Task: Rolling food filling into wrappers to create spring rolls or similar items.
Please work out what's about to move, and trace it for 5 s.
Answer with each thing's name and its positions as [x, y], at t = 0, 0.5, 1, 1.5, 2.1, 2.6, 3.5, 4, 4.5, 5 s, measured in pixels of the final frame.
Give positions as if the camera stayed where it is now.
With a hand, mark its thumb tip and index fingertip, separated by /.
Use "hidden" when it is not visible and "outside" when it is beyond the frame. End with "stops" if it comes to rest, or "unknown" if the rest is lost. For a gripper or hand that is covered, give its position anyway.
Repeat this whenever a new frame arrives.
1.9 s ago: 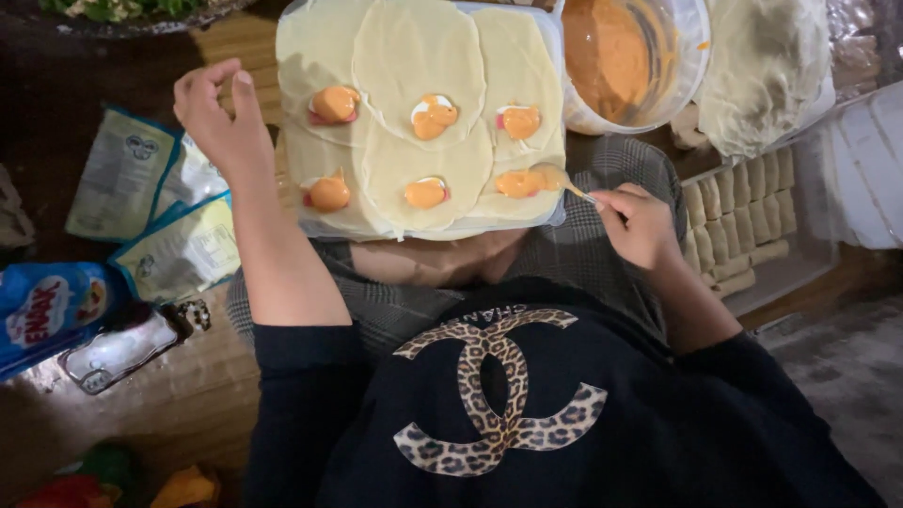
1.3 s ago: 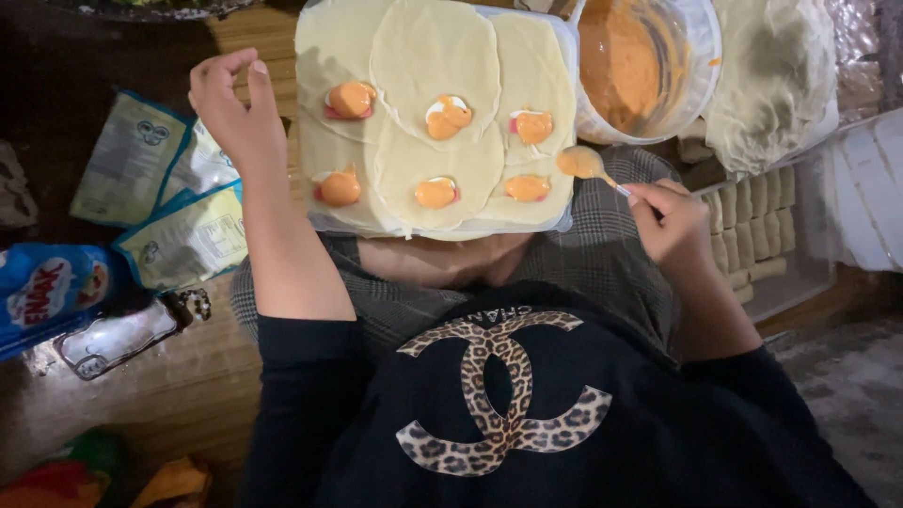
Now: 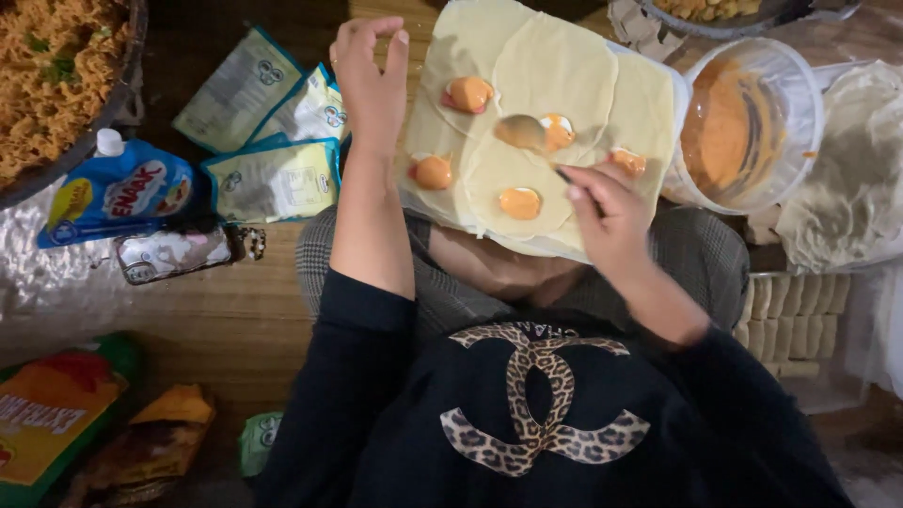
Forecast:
metal spoon: [540, 148] [509, 93] [587, 139] [740, 136] [764, 137] [732, 191] stops
spring roll wrapper with filling: [555, 92] [555, 92] [555, 92] [555, 92] [555, 92] [549, 89] [545, 79] [542, 78] [563, 85] [570, 84]
left hand: [397, 35]/[401, 25] [401, 37]/[403, 29] [420, 43]/[418, 35] [513, 138]/[515, 125] [523, 144]/[518, 142] [521, 135]/[510, 132] [501, 102]/[496, 88] [501, 111]/[509, 108] [548, 141]/[557, 118] [585, 150]/[574, 103]
right hand: [571, 188]/[561, 172] [542, 140]/[528, 121] [627, 174]/[612, 151] [753, 156]/[751, 137] [723, 167]/[726, 166] [578, 148]/[585, 147] [546, 116]/[546, 104] [561, 109]/[550, 96] [607, 105]/[611, 102] [612, 90]/[613, 87]

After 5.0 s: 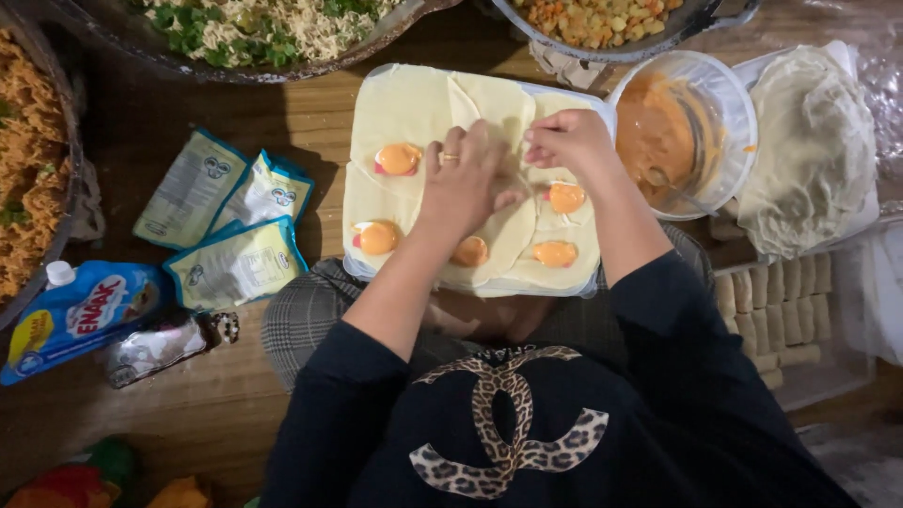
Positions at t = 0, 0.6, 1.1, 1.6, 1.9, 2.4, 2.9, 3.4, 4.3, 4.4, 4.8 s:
spring roll wrapper with filling: [497, 130] [486, 132] [487, 136] [487, 132] [489, 140] [488, 138] [484, 115] [482, 97] [480, 90] [479, 90] [494, 60]
left hand: [516, 194]/[498, 151] [480, 184]/[475, 151] [481, 176]/[477, 164] [470, 149]/[470, 136] [481, 184]/[477, 145] [469, 153]/[467, 137] [460, 123]/[462, 109] [474, 114]/[473, 103] [460, 90]/[457, 83] [463, 86]/[467, 74] [476, 79]/[477, 41]
right hand: [529, 135]/[533, 129] [501, 141]/[502, 132] [503, 174]/[503, 156] [514, 153]/[520, 134] [513, 179]/[512, 150] [512, 153]/[514, 133] [517, 129]/[513, 109] [511, 119]/[501, 93] [509, 82]/[510, 75] [510, 79]/[508, 74] [517, 70]/[514, 31]

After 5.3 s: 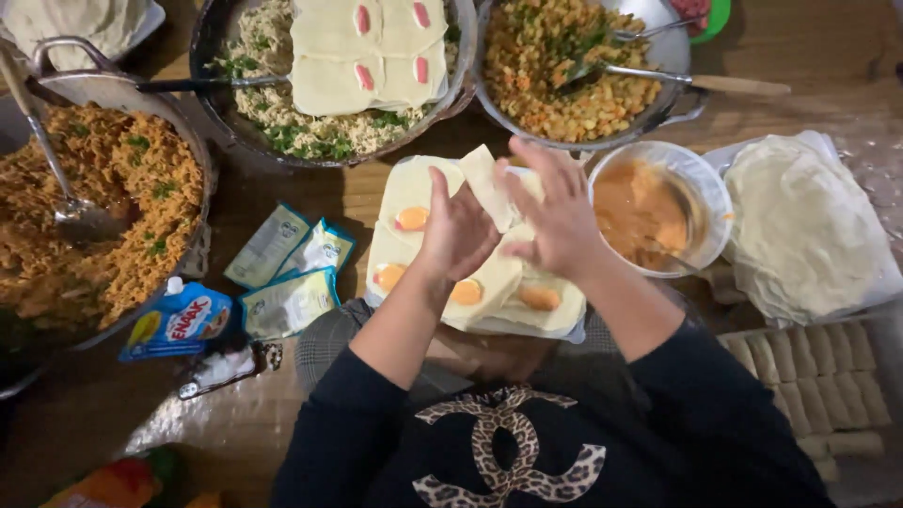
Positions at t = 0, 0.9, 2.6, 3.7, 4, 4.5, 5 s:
spring roll wrapper with filling: [490, 186] [841, 343] hidden hidden hidden hidden hidden
spring roll wrapper with filling: [480, 286] [480, 286] [480, 286] [464, 249] [462, 252] [454, 250] [473, 250]
left hand: [434, 167]/[506, 157] [692, 339]/[671, 343] [463, 280]/[460, 269] [434, 285]/[427, 281] [435, 272]/[430, 272] [404, 281]/[396, 283] [437, 286]/[439, 281]
right hand: [495, 246]/[497, 163] [849, 334]/[842, 318] unknown

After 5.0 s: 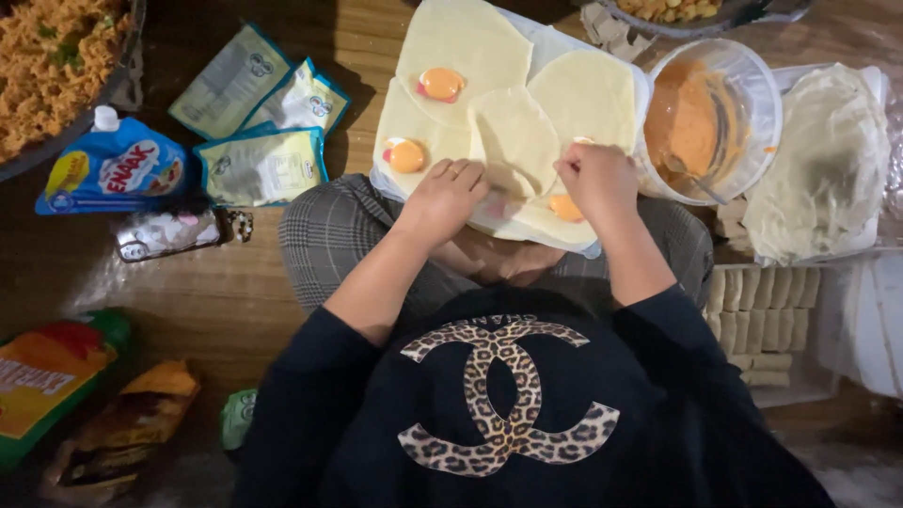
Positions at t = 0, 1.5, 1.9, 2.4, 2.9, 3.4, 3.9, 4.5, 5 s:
left hand: [477, 186]/[481, 180] [487, 199]/[489, 171] [490, 203]/[492, 169] [512, 221]/[516, 177] [508, 219]/[514, 178] [508, 219]/[513, 181] [507, 221]/[512, 183] [477, 202]/[483, 167] [491, 171]/[483, 156]
right hand: [557, 165]/[563, 166] [510, 184]/[514, 177] [513, 184]/[511, 173] [555, 106]/[548, 99] [562, 62]/[544, 70] [527, 132]/[524, 128] [525, 144]/[529, 140] [510, 186]/[514, 167] [518, 184]/[526, 168]

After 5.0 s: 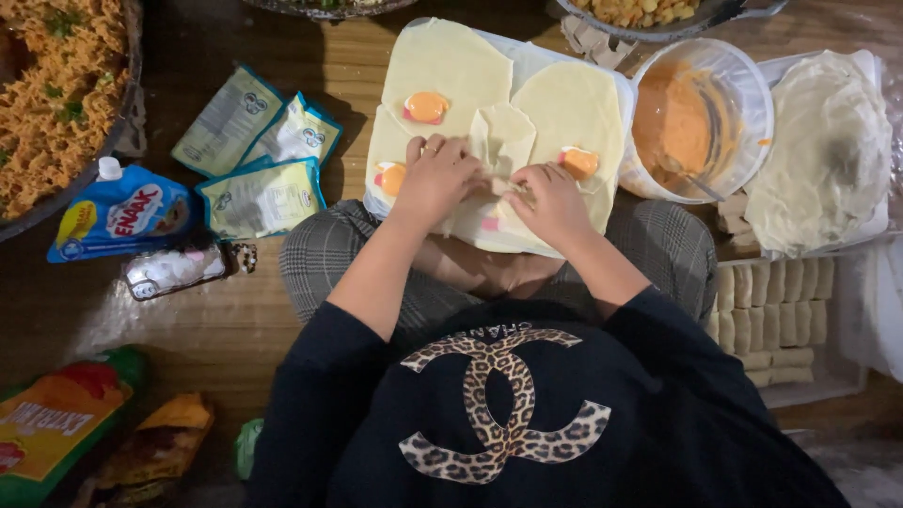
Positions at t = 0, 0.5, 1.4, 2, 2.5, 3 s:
spring roll wrapper with filling: [498, 164] [499, 156] [510, 123] [520, 107] [565, 129] [638, 154]
left hand: [479, 187]/[470, 172] [472, 169]/[476, 147] [485, 122]/[485, 120] [490, 111]/[499, 90] [531, 68]/[592, 86] [537, 100]/[639, 102]
right hand: [507, 196]/[513, 180] [515, 183]/[512, 161] [534, 143]/[533, 129] [537, 132]/[536, 103] [593, 75]/[590, 73] [646, 259]/[698, 116]

